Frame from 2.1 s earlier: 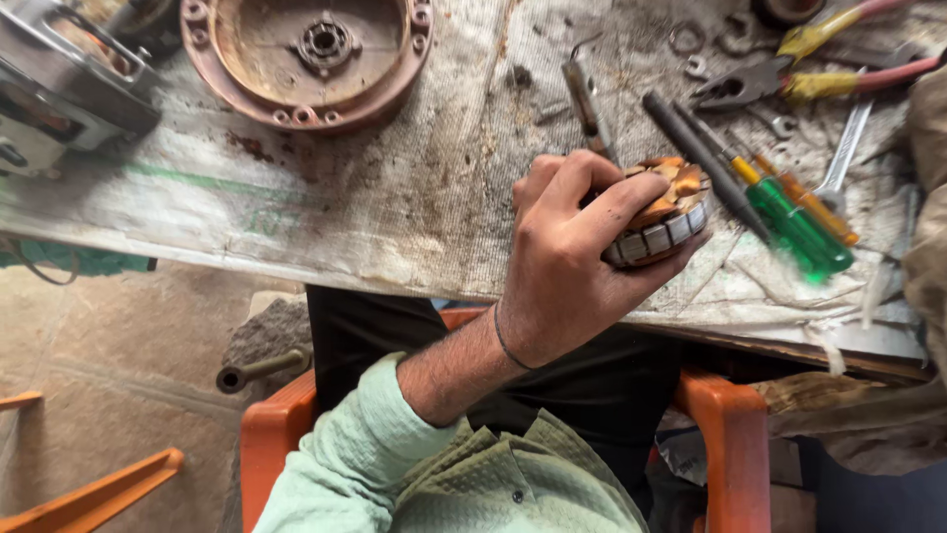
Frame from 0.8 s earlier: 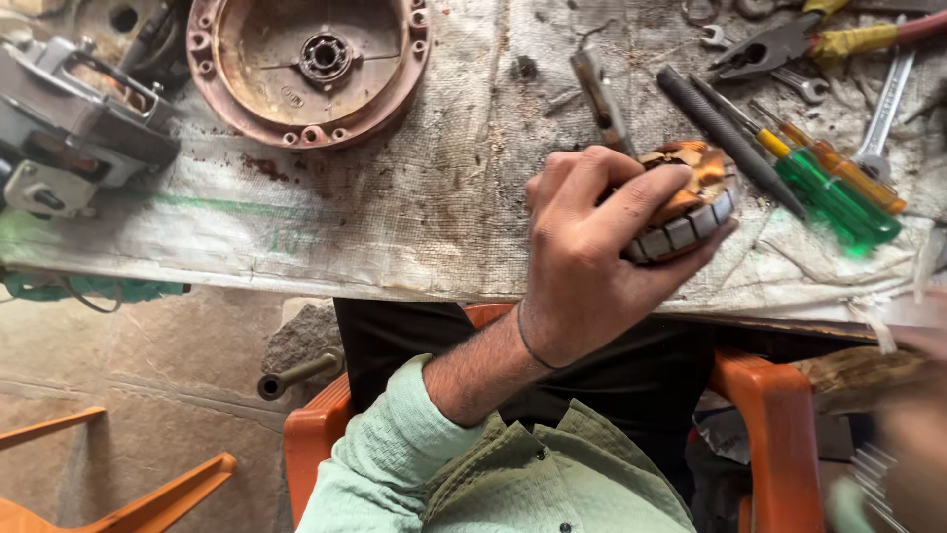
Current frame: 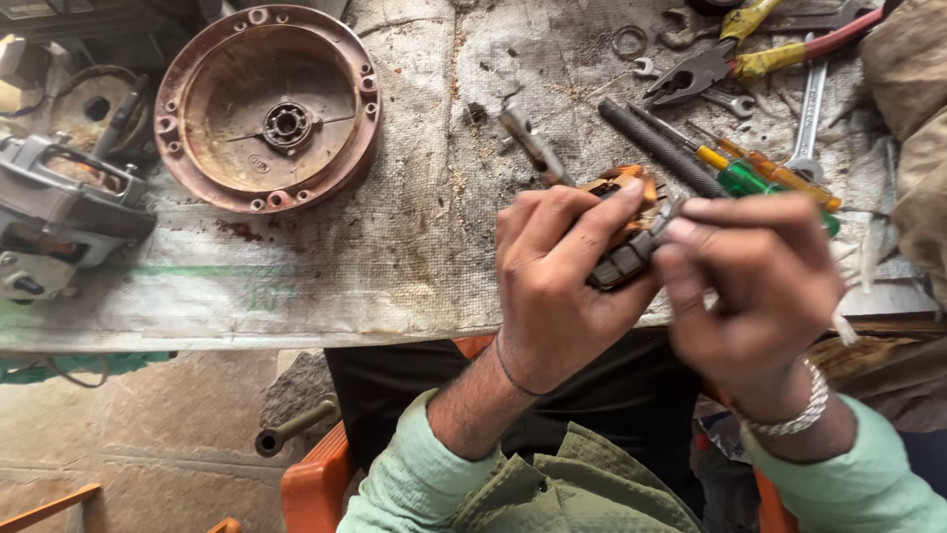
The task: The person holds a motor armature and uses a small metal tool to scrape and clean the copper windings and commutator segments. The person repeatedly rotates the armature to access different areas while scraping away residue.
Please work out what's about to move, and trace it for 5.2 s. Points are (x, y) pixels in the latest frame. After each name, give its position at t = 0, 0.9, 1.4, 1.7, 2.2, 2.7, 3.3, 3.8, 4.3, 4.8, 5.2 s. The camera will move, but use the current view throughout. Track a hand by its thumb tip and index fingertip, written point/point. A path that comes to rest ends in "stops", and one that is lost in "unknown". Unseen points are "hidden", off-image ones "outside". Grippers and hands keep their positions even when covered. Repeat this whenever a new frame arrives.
motor armature with copper windings and shaft: (621, 228) (613, 230) (613, 230) (606, 227) (603, 226) (601, 225) (618, 205) (607, 225) (598, 229) (603, 224) (607, 225)
left hand: (652, 254)/(633, 189) (642, 252)/(626, 190) (641, 255)/(624, 193) (631, 251)/(618, 186) (631, 249)/(617, 183) (630, 245)/(616, 179) (617, 234)/(614, 163) (622, 246)/(611, 181) (623, 246)/(605, 185) (620, 247)/(603, 182) (630, 247)/(610, 189)
right hand: (654, 248)/(678, 236) (657, 251)/(665, 244) (657, 236)/(667, 228) (641, 253)/(657, 231) (643, 244)/(654, 230) (645, 254)/(639, 255) (630, 253)/(645, 235) (630, 250)/(643, 232) (634, 249)/(645, 240) (625, 259)/(635, 243) (636, 244)/(651, 233)

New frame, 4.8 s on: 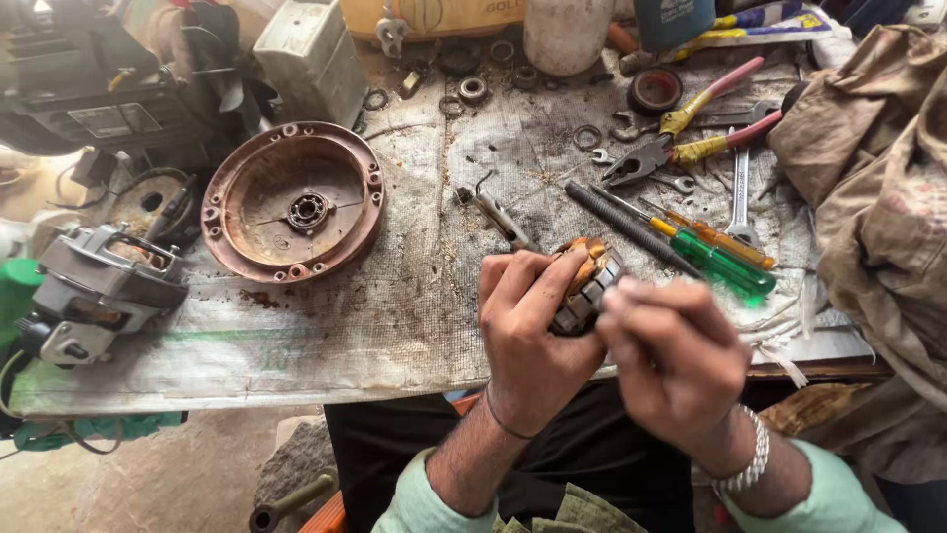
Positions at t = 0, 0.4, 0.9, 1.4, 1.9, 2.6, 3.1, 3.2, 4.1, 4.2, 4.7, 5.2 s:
motor armature with copper windings and shaft: (583, 284) (586, 285) (586, 283) (589, 287) (588, 286) (591, 283) (585, 286) (580, 285) (563, 269) (559, 267) (569, 267) (592, 260)
dark reddish sandpaper piece: hidden hidden hidden hidden hidden hidden hidden hidden (719, 296) (716, 293) (710, 295) (691, 292)
left hand: (601, 305)/(579, 247) (610, 304)/(586, 253) (611, 304)/(586, 250) (606, 314)/(591, 255) (606, 315)/(589, 254) (602, 315)/(592, 255) (612, 304)/(588, 254) (615, 295)/(580, 250) (626, 290)/(529, 242) (621, 292)/(536, 254) (623, 292)/(559, 243) (626, 284)/(582, 233)
right hand: (606, 315)/(613, 300) (615, 301)/(626, 291) (610, 316)/(618, 304) (619, 309)/(626, 293) (613, 314)/(625, 311) (598, 328)/(606, 319) (625, 288)/(630, 280) (660, 257)/(661, 250) (673, 263)/(673, 255) (674, 263)/(675, 254) (671, 269)/(674, 260) (650, 276)/(666, 257)

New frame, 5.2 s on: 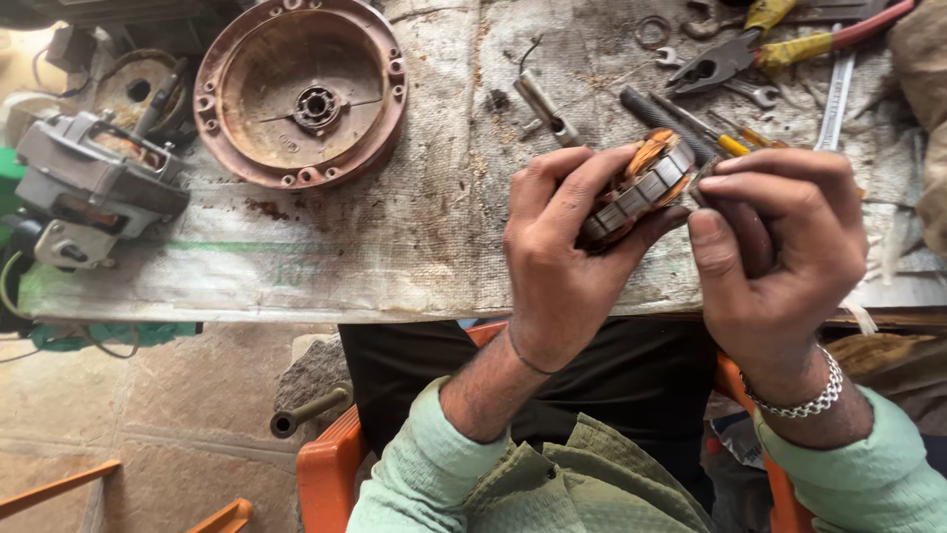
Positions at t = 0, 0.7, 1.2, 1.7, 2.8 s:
motor armature with copper windings and shaft: (635, 188) (656, 202) (647, 203) (617, 172) (588, 202)
dark reddish sandpaper piece: (743, 230) (708, 190) (710, 190) (712, 190) (666, 199)
left hand: (669, 217)/(629, 155) (671, 226)/(671, 165) (668, 224)/(662, 164) (606, 216)/(585, 112) (615, 282)/(574, 135)
right hand: (698, 209)/(720, 189) (686, 234)/(697, 208) (668, 245)/(677, 233) (721, 186)/(712, 160) (638, 189)/(642, 170)

